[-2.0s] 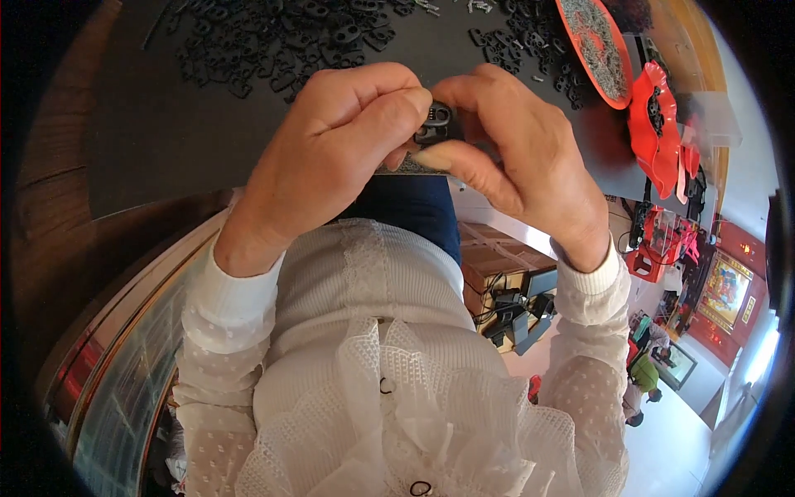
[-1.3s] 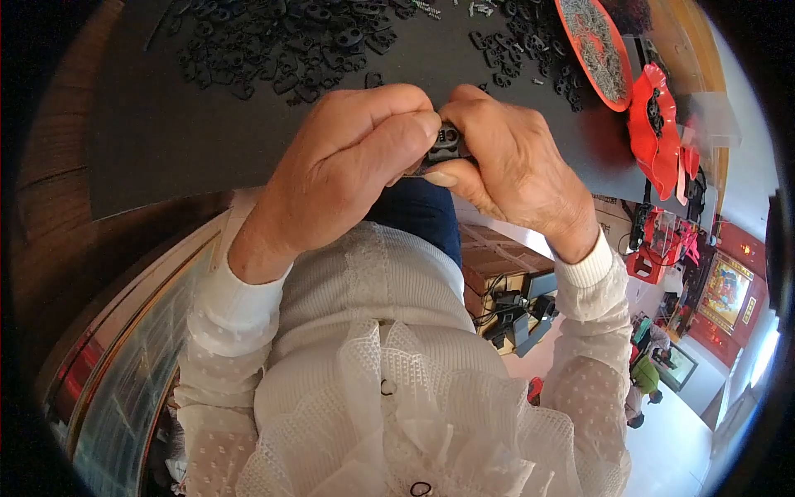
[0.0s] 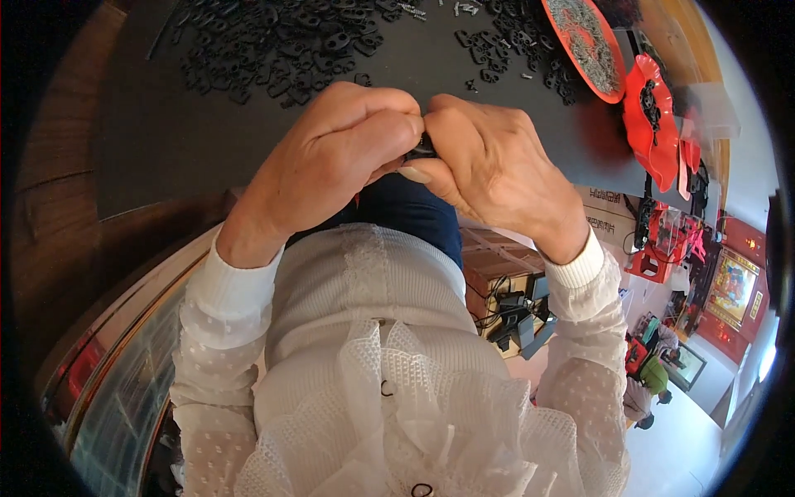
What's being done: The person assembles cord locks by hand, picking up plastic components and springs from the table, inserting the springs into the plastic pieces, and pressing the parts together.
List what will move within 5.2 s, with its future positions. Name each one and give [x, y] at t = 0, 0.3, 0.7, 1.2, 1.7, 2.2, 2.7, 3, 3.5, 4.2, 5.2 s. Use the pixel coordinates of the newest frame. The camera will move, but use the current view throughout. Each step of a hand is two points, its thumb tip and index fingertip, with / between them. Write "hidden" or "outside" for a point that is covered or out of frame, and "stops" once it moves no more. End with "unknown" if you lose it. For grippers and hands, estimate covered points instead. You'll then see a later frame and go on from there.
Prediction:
black plastic cord lock: [422, 145] [425, 141] [427, 144] [431, 139] [615, 125] hidden hidden hidden hidden hidden hidden
black cord lock plunger: hidden hidden hidden hidden hidden hidden [464, 39] [464, 39] [451, 41] [422, 91] hidden
left hand: [407, 122]/[388, 161] [407, 122]/[378, 162] [414, 121]/[376, 161] [445, 158]/[410, 151] [422, 155]/[383, 160] [426, 147]/[388, 165] [423, 149]/[389, 159] [423, 149]/[392, 158] [423, 143]/[391, 153] [413, 106]/[396, 138] [394, 112]/[388, 141]
right hand: [399, 174]/[440, 146] [396, 166]/[437, 145] [457, 130]/[460, 144] [454, 118]/[466, 169] [634, 119]/[614, 131] [612, 87]/[613, 80] [486, 48]/[488, 37] [485, 53]/[486, 41] [480, 49]/[480, 35] [456, 100]/[446, 97] [418, 113]/[429, 108]

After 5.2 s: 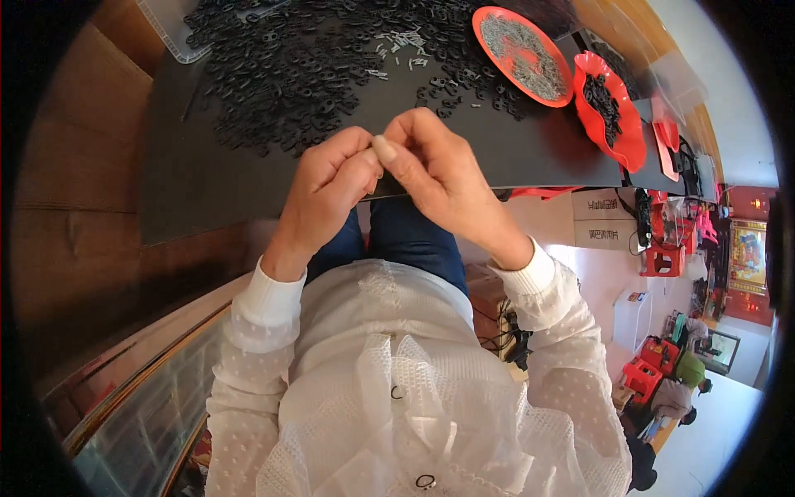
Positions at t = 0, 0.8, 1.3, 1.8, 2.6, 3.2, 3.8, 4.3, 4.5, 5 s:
black cord lock plunger: hidden [386, 161] [387, 164] [386, 161] [381, 150] [380, 163] [363, 151] [372, 145] [375, 147] [379, 159]
left hand: [370, 153]/[370, 174] [377, 165]/[373, 177] [376, 168]/[366, 177] [374, 162]/[369, 180] [367, 157]/[376, 170] [363, 164]/[384, 158] [351, 152]/[376, 153] [363, 152]/[372, 164] [364, 151]/[372, 165] [370, 162]/[366, 174]
right hand: [385, 150]/[395, 145] [437, 65]/[432, 52] [408, 59]/[416, 54] [417, 70]/[421, 64] [419, 78]/[418, 72] [401, 144]/[397, 130] [400, 154]/[379, 138] [385, 125]/[393, 133] [381, 128]/[389, 139] [387, 151]/[395, 152]

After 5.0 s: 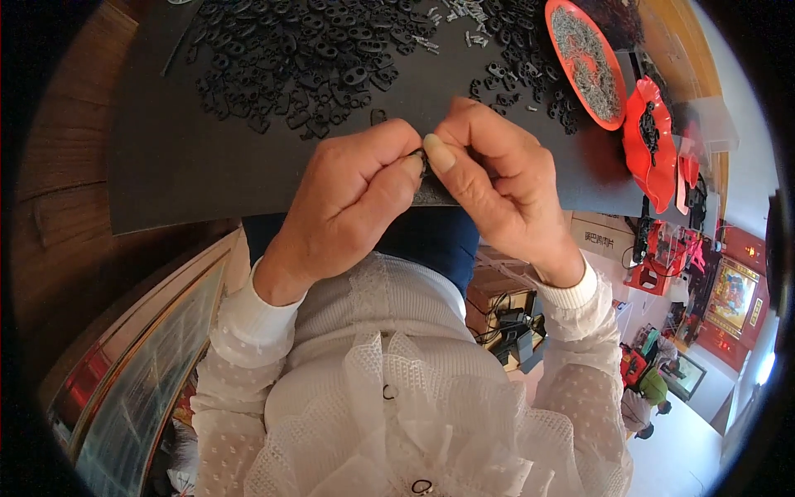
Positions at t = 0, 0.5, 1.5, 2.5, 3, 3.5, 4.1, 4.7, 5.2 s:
black cord lock plunger: [420, 159] [419, 165] [418, 177] [420, 174] [424, 174] [425, 173] [421, 173] [421, 170] [409, 166]
left hand: [410, 164]/[400, 176] [407, 175]/[397, 185] [407, 176]/[399, 188] [409, 176]/[406, 184] [408, 177]/[402, 183] [407, 173]/[408, 187] [404, 177]/[403, 186] [404, 173]/[404, 189] [391, 168]/[398, 178]
right hand: [435, 155]/[445, 157] [436, 179]/[438, 172] [477, 85]/[473, 74] [411, 81]/[394, 48] [454, 109]/[413, 69] [420, 57]/[383, 35] [404, 52]/[394, 41] [402, 58]/[405, 41] [405, 105]/[397, 98]

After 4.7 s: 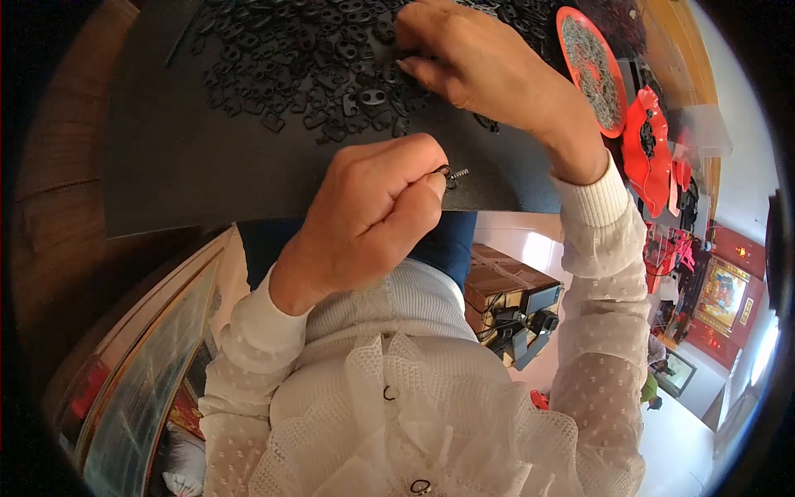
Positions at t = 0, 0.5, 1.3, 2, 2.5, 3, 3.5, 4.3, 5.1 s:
black cord lock plunger: [445, 176] [435, 173] [419, 161] [430, 168] [440, 165] [446, 166] [441, 155] [447, 157] hidden
small metal spring: [460, 173] [451, 168] [429, 151] [445, 163] [450, 163] hidden hidden hidden hidden
black oval cord lock housing: [401, 53] hidden hidden [464, 152] [466, 158] [465, 160] [453, 149] [455, 162] [453, 172]
left hand: [429, 179]/[427, 194] [418, 175]/[421, 184] [396, 155]/[419, 171] [416, 161]/[410, 191] [424, 163]/[422, 190] [435, 168]/[423, 193] [429, 154]/[429, 183] [436, 143]/[434, 177] [433, 156]/[424, 188]
right hand: [423, 62]/[427, 44] [431, 111]/[421, 103] [445, 161]/[428, 133] [478, 134]/[473, 167] [474, 139]/[476, 171] [469, 143]/[487, 176] [454, 152]/[459, 148] [449, 177]/[448, 134] [440, 198]/[468, 164]

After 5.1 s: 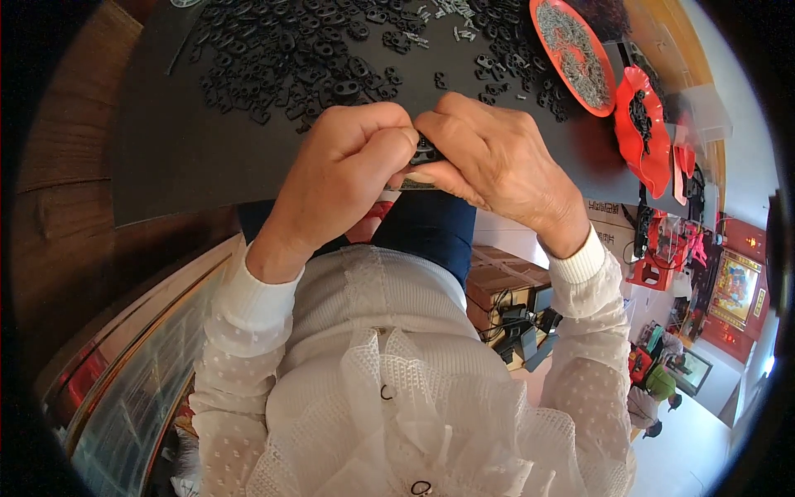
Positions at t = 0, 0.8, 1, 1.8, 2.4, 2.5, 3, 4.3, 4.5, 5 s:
left hand: [401, 134]/[396, 166] [396, 144]/[381, 175] [400, 144]/[385, 175] [403, 149]/[382, 173] [413, 157]/[376, 166] [410, 154]/[374, 166] [406, 148]/[384, 177] [433, 155]/[402, 171] [432, 159]/[404, 178] [429, 156]/[400, 169]
right hand: [415, 176]/[440, 141] [415, 186]/[440, 149] [411, 185]/[445, 150] [416, 186]/[449, 157] [414, 183]/[445, 158] [414, 183]/[446, 156] [422, 181]/[448, 160] [654, 117]/[661, 111] [583, 98]/[586, 77] [428, 46]/[426, 29]

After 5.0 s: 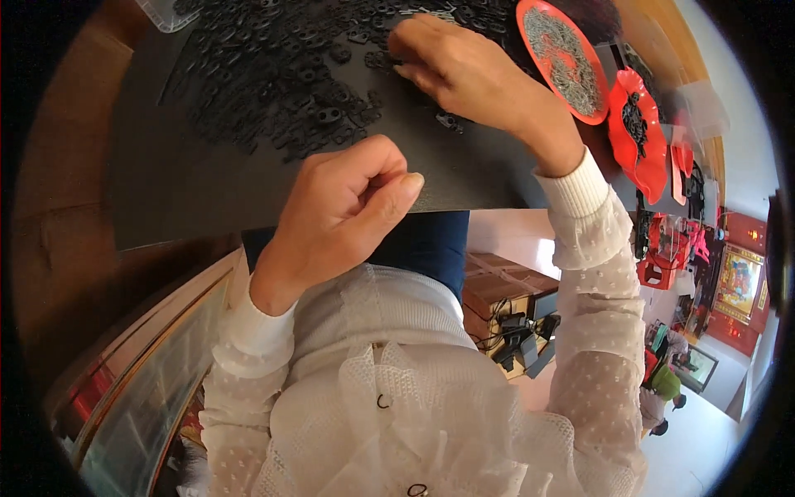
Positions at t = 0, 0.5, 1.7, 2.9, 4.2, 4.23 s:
black cord lock plunger: hidden [371, 56] [368, 134] [403, 170] [390, 156] [392, 157]
left hand: [410, 180]/[383, 193] [414, 180]/[386, 191] [371, 145]/[387, 151] [394, 176]/[376, 187] [378, 157]/[385, 179] [379, 156]/[386, 178]
right hand: [411, 62]/[408, 46] [387, 63]/[386, 47] [407, 172]/[389, 128] [448, 117]/[457, 117] [422, 136]/[425, 138] [421, 137]/[425, 141]

